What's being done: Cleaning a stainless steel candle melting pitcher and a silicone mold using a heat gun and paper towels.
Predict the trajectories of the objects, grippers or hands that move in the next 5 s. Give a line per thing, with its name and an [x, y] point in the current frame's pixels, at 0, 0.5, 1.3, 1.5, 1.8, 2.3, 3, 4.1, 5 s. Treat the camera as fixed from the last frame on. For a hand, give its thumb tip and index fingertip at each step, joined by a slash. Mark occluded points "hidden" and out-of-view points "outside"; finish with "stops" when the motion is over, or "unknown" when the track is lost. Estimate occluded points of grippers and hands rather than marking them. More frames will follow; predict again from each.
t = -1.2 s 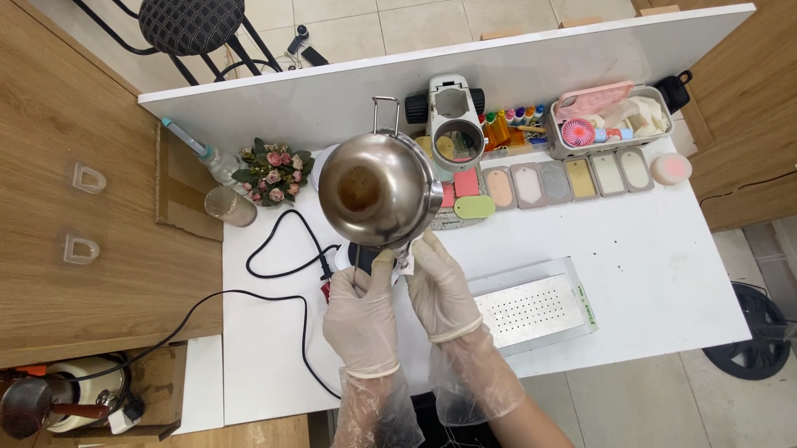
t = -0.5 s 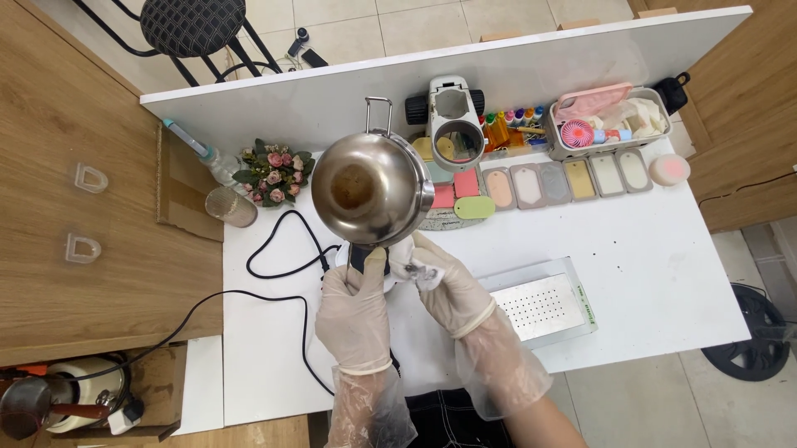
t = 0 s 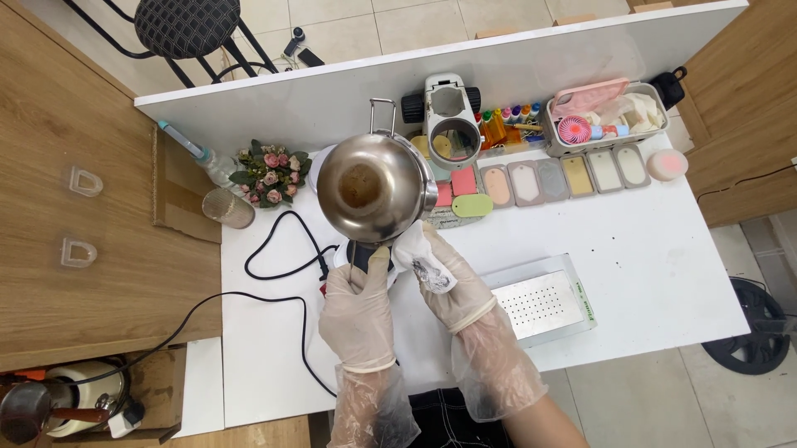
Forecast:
stainless steel melting pitcher: [374, 188] [373, 194] [379, 194] [382, 197] [378, 198] [375, 218] [372, 237] [370, 244] [313, 213]
crumpled white paper towel: [422, 260] [429, 272] [426, 234] [411, 248] [420, 238] [433, 222] [426, 232] [417, 215] [489, 240]
left hand: [384, 252]/[372, 289] [383, 256]/[372, 291] [394, 257]/[385, 290] [394, 258]/[383, 292] [389, 261]/[375, 299] [379, 277]/[364, 311] [357, 285]/[330, 317] [367, 291]/[353, 320] [335, 270]/[342, 286]
right hand: [419, 273]/[417, 236] [418, 261]/[414, 244] [424, 241]/[429, 230] [416, 250]/[416, 237] [430, 240]/[426, 223] [440, 239]/[427, 209] [438, 247]/[420, 218] [421, 257]/[404, 219] [497, 244]/[482, 207]

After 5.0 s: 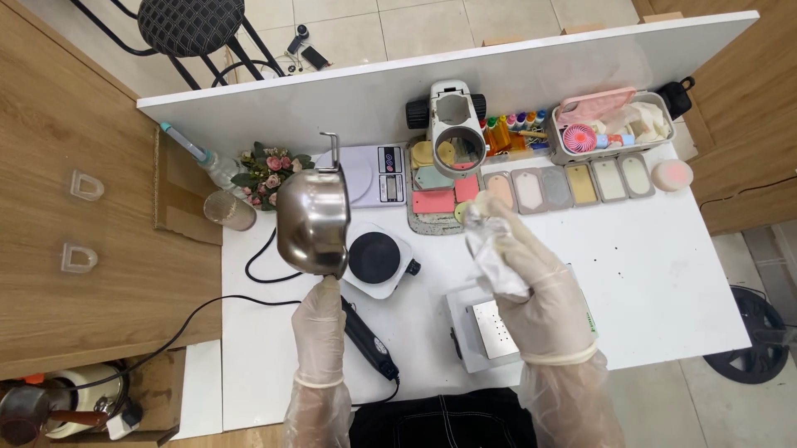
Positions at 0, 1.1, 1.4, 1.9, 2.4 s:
stainless steel melting pitcher: [314, 221] [370, 212] [378, 214] [335, 198] [351, 202]
crumpled white paper towel: [492, 253] [419, 175] [419, 165] [380, 218] [375, 141]
left hand: [336, 280]/[343, 296] [382, 273]/[375, 305] [386, 274]/[382, 303] [361, 262]/[360, 297] [373, 264]/[371, 295]
right hand: [500, 258]/[485, 219] [414, 193]/[424, 184] [418, 176]/[429, 174] [369, 240]/[375, 206] [381, 164]/[372, 124]

